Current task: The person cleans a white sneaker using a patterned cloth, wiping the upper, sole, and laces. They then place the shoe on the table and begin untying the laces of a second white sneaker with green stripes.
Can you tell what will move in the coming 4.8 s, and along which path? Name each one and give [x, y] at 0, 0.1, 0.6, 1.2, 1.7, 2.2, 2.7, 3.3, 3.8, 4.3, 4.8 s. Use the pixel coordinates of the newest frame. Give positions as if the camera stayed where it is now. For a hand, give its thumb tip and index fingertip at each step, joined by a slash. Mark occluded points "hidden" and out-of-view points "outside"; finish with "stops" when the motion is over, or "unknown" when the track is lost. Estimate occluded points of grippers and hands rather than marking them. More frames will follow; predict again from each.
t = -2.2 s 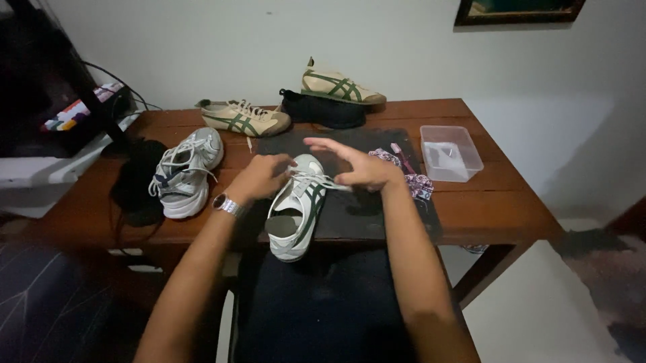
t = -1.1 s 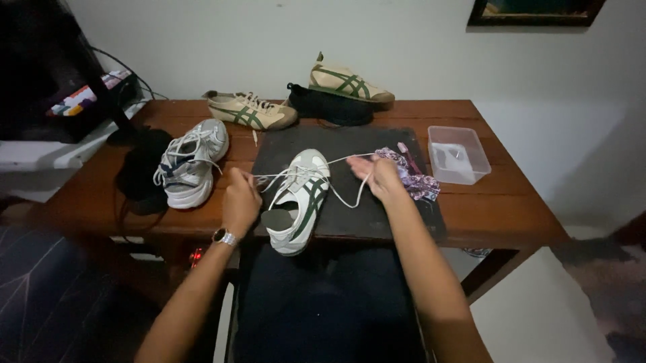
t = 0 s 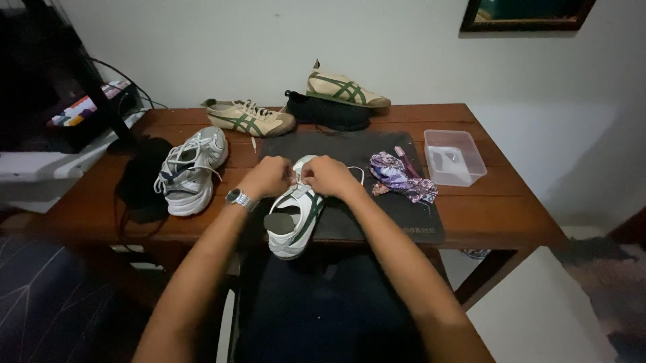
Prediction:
white shoelace: [300, 182] [298, 181] [299, 179] [298, 179] [299, 178] [299, 179] [299, 178] [305, 178] [294, 174] stops
left hand: [291, 181]/[288, 177] [288, 179]/[283, 179] [285, 181]/[281, 178] [290, 176]/[288, 174] [286, 182]/[283, 172] [286, 178]/[283, 170] [260, 168]/[253, 161] [290, 173]/[287, 177] [294, 177]/[285, 166] [284, 174]/[282, 165] [283, 174]/[279, 165]
right hand: [305, 180]/[302, 176] [306, 179]/[305, 177] [311, 176]/[314, 179] [310, 184]/[297, 177] [311, 183]/[303, 176] [311, 186]/[303, 176] [314, 175]/[312, 169] [335, 155]/[332, 154] [299, 177]/[297, 173] [293, 176]/[291, 168] [296, 176]/[301, 168]

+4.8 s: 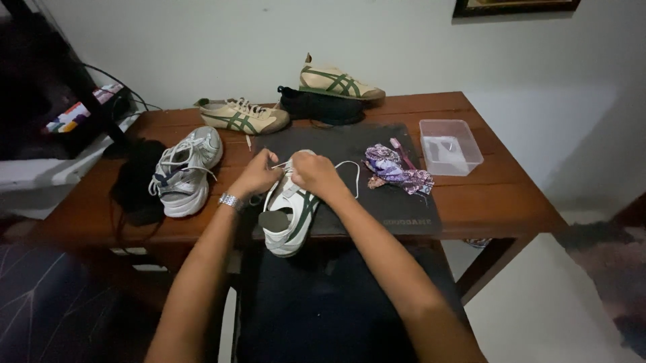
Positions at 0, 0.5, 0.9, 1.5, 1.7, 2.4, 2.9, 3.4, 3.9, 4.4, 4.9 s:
white shoelace: [288, 169] [297, 171] [300, 172] [299, 177] [311, 170] [320, 169] [300, 174] [328, 172] [299, 173] [311, 170] [308, 171]
left hand: [280, 171]/[276, 162] [287, 172]/[281, 164] [287, 172]/[282, 168] [289, 173]/[288, 176] [287, 173]/[284, 177] [288, 171]/[287, 176] [289, 174]/[289, 178] [286, 172]/[288, 175] [286, 172]/[285, 173] [296, 177]/[299, 175] [293, 156]/[293, 172]
right hand: [292, 173]/[298, 164] [304, 165]/[318, 165] [316, 155]/[314, 151] [307, 176]/[304, 173] [327, 157]/[327, 153] [338, 149]/[338, 144] [305, 175]/[300, 167] [374, 133]/[374, 134] [303, 175]/[302, 175] [313, 179]/[308, 163] [315, 193]/[304, 187]

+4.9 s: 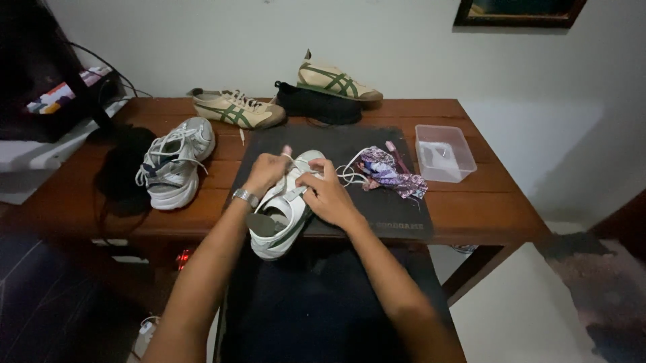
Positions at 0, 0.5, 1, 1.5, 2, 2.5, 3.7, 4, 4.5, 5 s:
white sneaker with green stripes: [286, 206] [287, 206] [288, 206] [289, 208] [287, 206] [288, 206] [289, 208] [292, 201] [297, 207] [301, 224]
white shoelace: [304, 169] [286, 169] [281, 165] [303, 171] [282, 166] [300, 169] [316, 175] [311, 167] [286, 159] [264, 164]
left hand: [289, 153]/[288, 170] [241, 147]/[264, 166] [230, 146]/[242, 160] [299, 175]/[297, 171] [237, 148]/[249, 152] [289, 150]/[251, 125] [303, 167]/[298, 159] [293, 146]/[285, 143] [251, 109]/[234, 97] [198, 77]/[185, 72]
right hand: [311, 192]/[300, 186] [316, 190]/[309, 181] [317, 190]/[311, 182] [316, 188]/[310, 184] [316, 192]/[309, 184] [321, 190]/[312, 181] [288, 219]/[297, 196] [301, 214]/[298, 200] [319, 214]/[311, 211] [323, 219]/[315, 219]

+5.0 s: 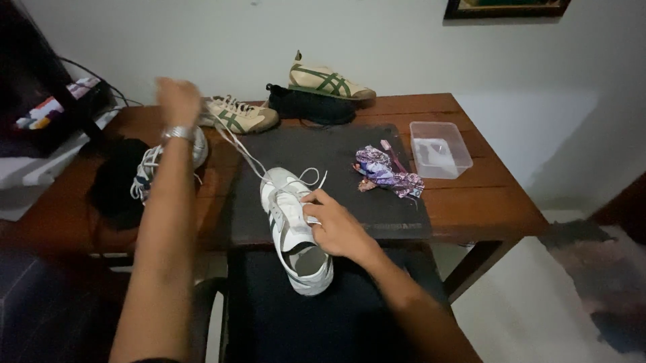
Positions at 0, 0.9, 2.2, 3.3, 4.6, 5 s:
white shoelace: [258, 169] [278, 173] [269, 159] [270, 167] [263, 167] [262, 166]
left hand: [186, 86]/[173, 81] [266, 184]/[277, 166] [260, 148]/[251, 114] [279, 194]/[275, 191] [268, 193]/[255, 174] [264, 187]/[252, 170]
right hand: [317, 224]/[309, 225] [313, 224]/[300, 221] [300, 220]/[296, 218] [304, 194]/[301, 188] [287, 183]/[284, 184] [283, 192]/[285, 193]

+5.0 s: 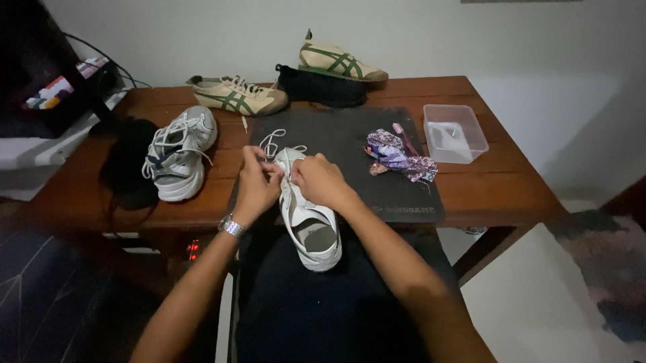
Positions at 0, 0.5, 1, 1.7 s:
white shoelace: [275, 151] [258, 165] [201, 136] [217, 191]
left hand: [276, 173]/[264, 155] [198, 144]/[163, 145] [54, 71]/[11, 74] [302, 194]/[280, 169]
right hand: [295, 178]/[298, 179] [303, 176]/[309, 166] [305, 172]/[311, 167] [303, 178]/[282, 166]

